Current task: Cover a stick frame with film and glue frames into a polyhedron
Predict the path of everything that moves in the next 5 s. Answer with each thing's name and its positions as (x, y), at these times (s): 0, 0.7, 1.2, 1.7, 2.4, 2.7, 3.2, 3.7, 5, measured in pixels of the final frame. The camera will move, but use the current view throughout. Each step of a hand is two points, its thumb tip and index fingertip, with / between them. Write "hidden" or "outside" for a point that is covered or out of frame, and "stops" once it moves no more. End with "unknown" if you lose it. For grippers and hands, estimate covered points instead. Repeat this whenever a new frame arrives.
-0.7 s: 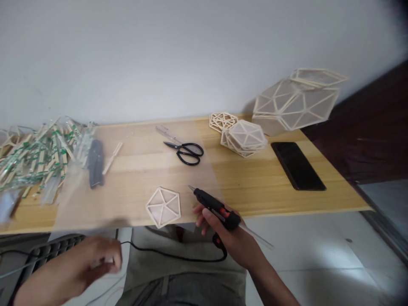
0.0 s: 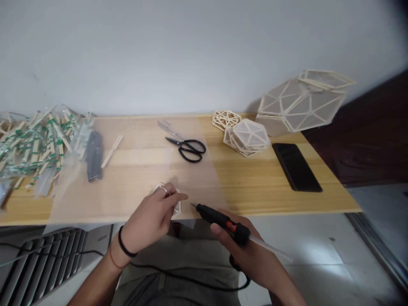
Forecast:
black hot glue gun: (224, 224) (226, 218) (222, 222) (214, 222) (220, 224) (220, 224) (218, 222) (219, 221) (222, 215)
left hand: (171, 205)/(191, 198) (178, 198)/(177, 199) (182, 200)/(181, 197) (172, 217)/(178, 195) (174, 216)/(174, 190) (174, 216)/(174, 189) (174, 213)/(174, 189) (174, 213)/(175, 189) (176, 218)/(179, 194)
right hand: (208, 220)/(206, 227) (212, 218)/(203, 214) (208, 222)/(201, 214) (198, 223)/(192, 219) (205, 224)/(201, 229) (204, 227)/(196, 224) (202, 225)/(196, 218) (204, 221)/(211, 232) (206, 215)/(212, 230)

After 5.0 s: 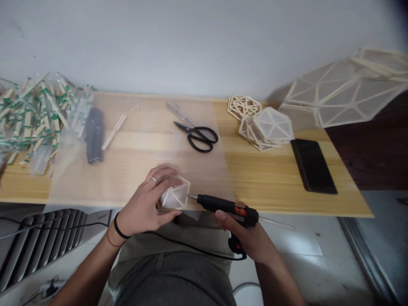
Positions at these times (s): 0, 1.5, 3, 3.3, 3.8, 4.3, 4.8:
pentagonal stick frame with film: (175, 193) (175, 196) (166, 170) (172, 137) (189, 126) (183, 132) (185, 136)
black hot glue gun: (229, 209) (233, 205) (245, 156) stops
left hand: (181, 209)/(186, 184) (181, 213)/(187, 188) (171, 178)/(174, 159) (178, 144)/(175, 122) (187, 114)/(184, 99) (186, 120)/(186, 120) (187, 123)/(185, 124)
right hand: (214, 208)/(217, 223) (217, 203)/(225, 224) (248, 160)/(231, 186) (188, 142)/(185, 151) (194, 112)/(196, 127) (187, 118)/(187, 127) (186, 121)/(187, 130)

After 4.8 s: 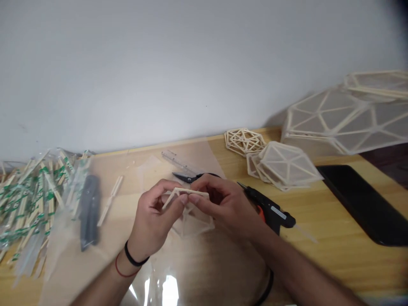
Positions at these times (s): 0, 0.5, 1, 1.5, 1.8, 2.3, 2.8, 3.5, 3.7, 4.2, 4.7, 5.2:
pentagonal stick frame with film: (188, 212) (189, 214) (191, 214) (196, 217) (194, 216) (193, 215) (196, 218) (193, 225) (193, 225) (191, 220) (186, 212) (186, 208)
left hand: (187, 195)/(185, 196) (184, 190)/(183, 197) (180, 190)/(179, 198) (181, 192)/(179, 202) (178, 189)/(175, 205) (168, 181)/(170, 195) (149, 173)/(158, 176) (192, 211)/(198, 203) (187, 203)/(192, 201) (186, 203)/(191, 198) (174, 187)/(173, 195) (142, 170)/(141, 193)
right hand: (185, 195)/(189, 198) (186, 195)/(189, 200) (191, 188)/(202, 200) (195, 184)/(206, 201) (193, 185)/(207, 202) (194, 179)/(206, 199) (192, 190)/(196, 195) (183, 204)/(191, 205) (182, 206)/(191, 206) (180, 212)/(190, 208) (180, 208)/(188, 204) (185, 193)/(188, 197)

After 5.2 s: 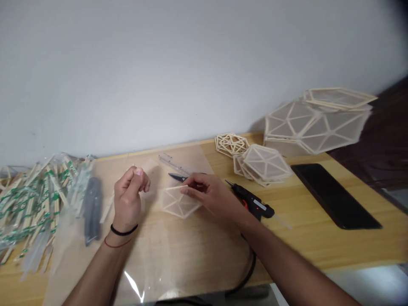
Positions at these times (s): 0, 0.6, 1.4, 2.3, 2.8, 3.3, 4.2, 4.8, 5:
pentagonal stick frame with film: (180, 201) (183, 216) stops
left hand: (142, 168)/(141, 188) (159, 175)/(162, 188) (168, 183)/(174, 192) (182, 193)/(182, 201) (181, 190)/(182, 195) (184, 195)/(182, 201) (187, 200)/(182, 208) (188, 201)/(185, 209) (188, 202)/(185, 210)
right hand: (179, 188)/(182, 193) (180, 199)/(184, 204) (173, 207)/(171, 210) (180, 191)/(179, 197) (181, 186)/(180, 189) (180, 196)/(180, 198) (179, 198)/(186, 201) stops

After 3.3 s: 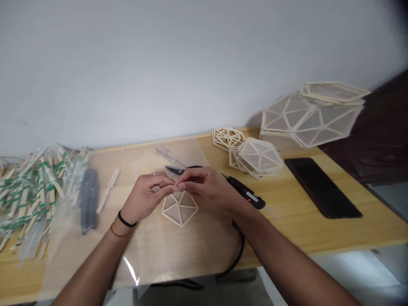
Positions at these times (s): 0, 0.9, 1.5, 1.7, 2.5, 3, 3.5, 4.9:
left hand: (180, 186)/(177, 192) (182, 191)/(177, 198) (183, 191)/(179, 199) (183, 192)/(180, 200) (178, 187)/(178, 191) (177, 181)/(175, 186) (173, 178)/(171, 185) (178, 182)/(181, 176)
right hand: (175, 187)/(175, 188) (174, 188)/(181, 192) (175, 189)/(182, 193) (176, 189)/(182, 194) (177, 185)/(184, 185) (176, 181)/(178, 183) (175, 183)/(173, 182) (181, 178)/(185, 180)

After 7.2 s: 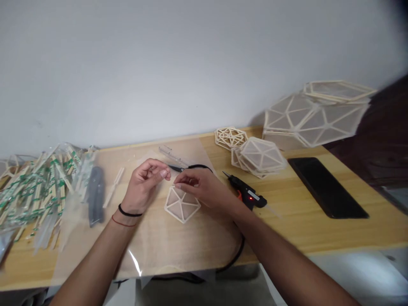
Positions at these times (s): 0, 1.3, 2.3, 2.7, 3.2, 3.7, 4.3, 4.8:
left hand: (169, 172)/(165, 169) (180, 185)/(175, 181) (181, 177)/(179, 181) (182, 181)/(183, 176) (188, 222)/(192, 184) (173, 189)/(172, 189) (173, 180)/(170, 185) (169, 173)/(165, 181)
right hand: (176, 184)/(175, 187) (173, 188)/(176, 189) (178, 177)/(183, 179) (188, 167)/(189, 174) (187, 165)/(193, 168) (183, 168)/(188, 175) (178, 184)/(181, 185) (176, 197)/(179, 198)

